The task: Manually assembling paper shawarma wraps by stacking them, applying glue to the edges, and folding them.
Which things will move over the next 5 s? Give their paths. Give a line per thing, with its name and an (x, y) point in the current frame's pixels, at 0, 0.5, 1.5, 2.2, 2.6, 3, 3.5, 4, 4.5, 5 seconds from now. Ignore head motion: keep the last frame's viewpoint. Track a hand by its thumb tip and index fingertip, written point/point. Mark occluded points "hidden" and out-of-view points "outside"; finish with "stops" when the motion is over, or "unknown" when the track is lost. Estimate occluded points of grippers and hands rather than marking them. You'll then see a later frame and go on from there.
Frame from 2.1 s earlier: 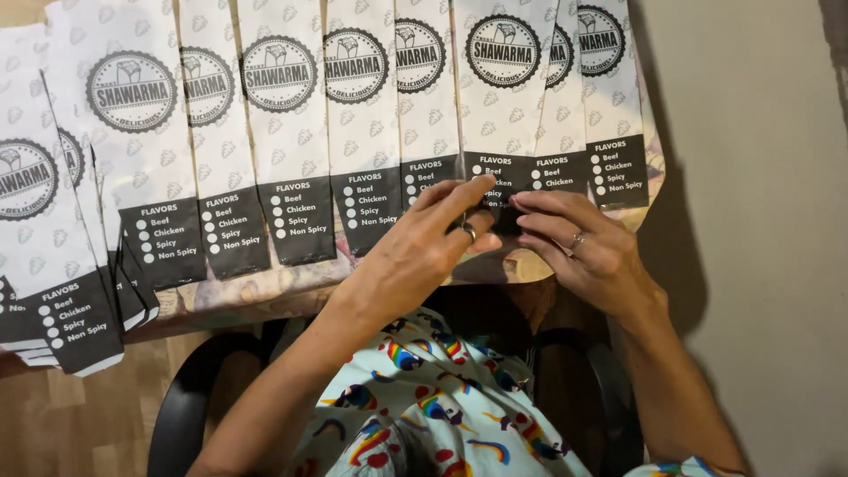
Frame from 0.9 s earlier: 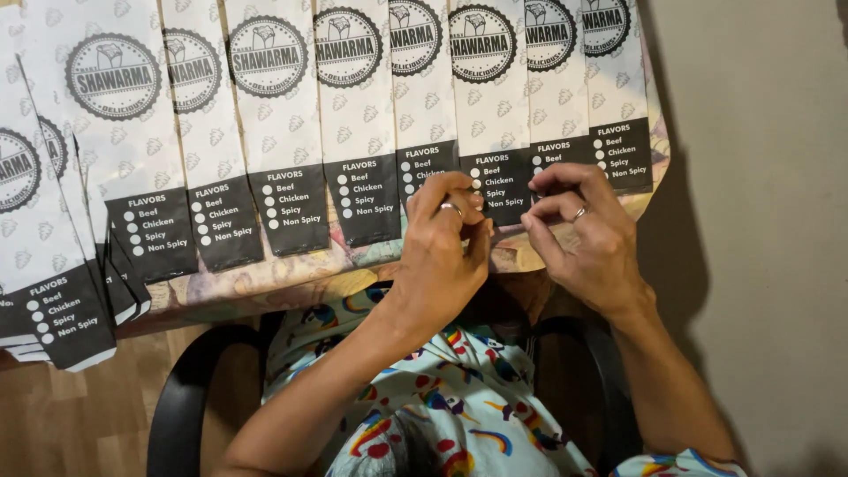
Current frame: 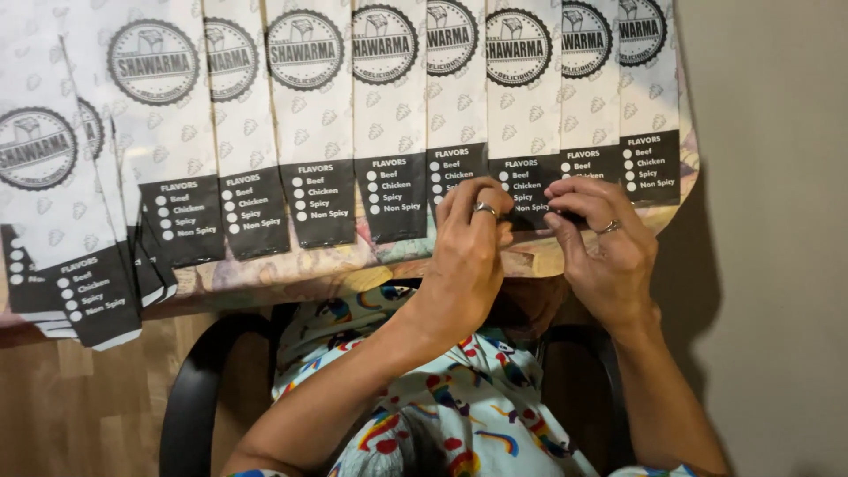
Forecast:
black and white shawarma wrapper: (454, 82) (455, 83) (458, 100) stops
black and white shawarma wrapper: (388, 90) (388, 90) (388, 90) (388, 90) (388, 90) (388, 90) (386, 93) (379, 109) stops
left hand: (510, 222)/(501, 231) (435, 220)/(439, 225) (441, 237)/(438, 240) (439, 232)/(434, 237) (451, 230)/(442, 229) (433, 232)/(441, 235) (367, 239)/(371, 239) (371, 261)/(369, 257) (371, 245)/(366, 257) (366, 234)/(363, 248)
right hand: (545, 206)/(549, 202) (474, 226)/(470, 214) (488, 229)/(493, 232) (467, 226)/(470, 219) (478, 223)/(473, 222) (473, 223)/(471, 219) (409, 236)/(400, 230) (404, 251)/(407, 246) (415, 239)/(423, 242) (407, 234)/(401, 229)

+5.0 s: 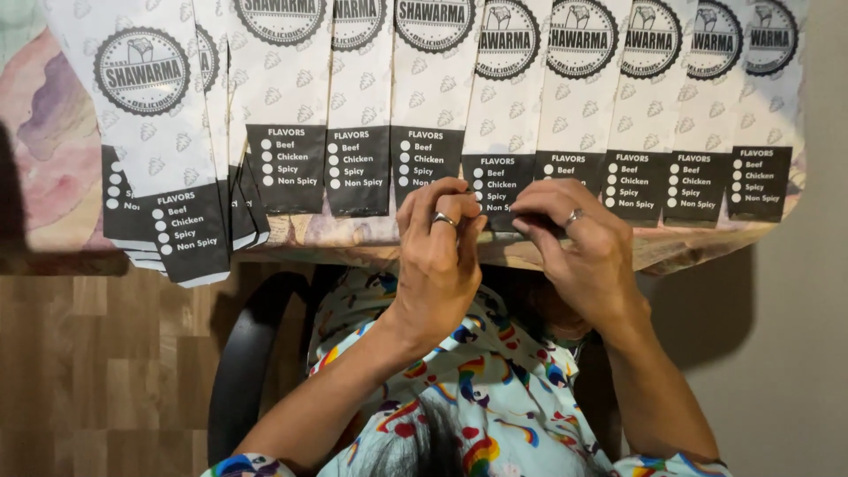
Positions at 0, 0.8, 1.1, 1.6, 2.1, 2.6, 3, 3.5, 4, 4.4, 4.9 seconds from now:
black and white shawarma wrapper: (432, 62) (432, 62) (432, 62) (432, 62) (436, 84) (433, 84) (431, 85) (427, 83) (418, 87) stops
black and white shawarma wrapper: (359, 61) (359, 61) (359, 61) (359, 61) (359, 61) (359, 61) (359, 61) (359, 61) (357, 63) (362, 68) (370, 85)
left hand: (474, 208)/(473, 221) (472, 213)/(478, 204) (422, 224)/(439, 211) (393, 208)/(403, 209) (410, 231)/(409, 226) (413, 215)/(402, 225) (400, 218)/(401, 209) (403, 212)/(403, 208) (327, 210)/(339, 206) (317, 210)/(329, 216) (335, 240)/(338, 231)
right hand: (514, 214)/(512, 208) (514, 218)/(511, 210) (498, 217)/(494, 206) (444, 215)/(440, 209) (458, 225)/(462, 226) (440, 212)/(451, 216) (450, 221)/(446, 221) (436, 215)/(443, 216) (404, 212)/(398, 208) (370, 214)/(364, 210) (381, 227)/(388, 232)

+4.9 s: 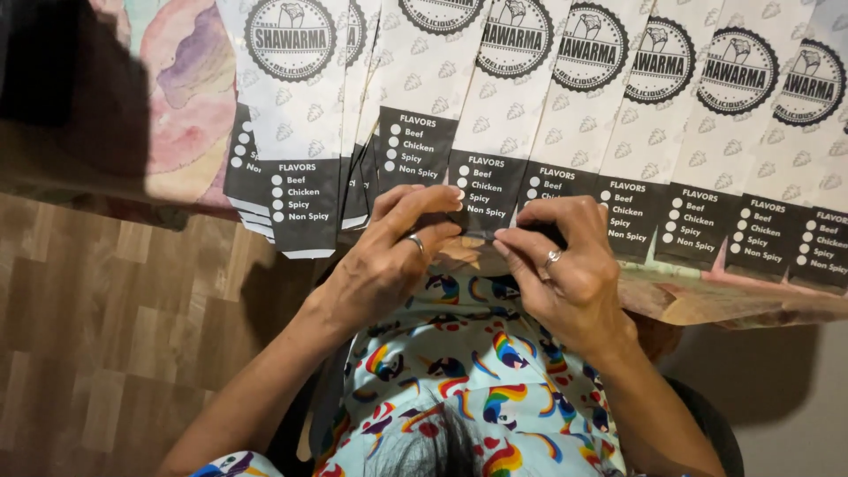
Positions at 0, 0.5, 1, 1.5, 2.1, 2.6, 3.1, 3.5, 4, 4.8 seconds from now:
black and white shawarma wrapper: (429, 49) (429, 49) (429, 49) (429, 49) (429, 49) (429, 49) (429, 49) (429, 49) (410, 40) (442, 59)
left hand: (450, 238)/(451, 228) (459, 222)/(450, 224) (452, 215)/(448, 211) (476, 221)/(445, 202) (464, 220)/(441, 203) (462, 217)/(443, 204) (484, 220)/(447, 190) (445, 213)/(432, 198) (385, 218)/(401, 200) (368, 156)/(363, 135)
right hand: (500, 233)/(506, 238) (494, 226)/(505, 231) (495, 234)/(490, 226) (488, 231)/(488, 223) (492, 231)/(493, 223) (477, 224)/(486, 218) (499, 231)/(493, 219) (499, 250)/(473, 225) (502, 259)/(486, 230) (433, 229)/(434, 200)

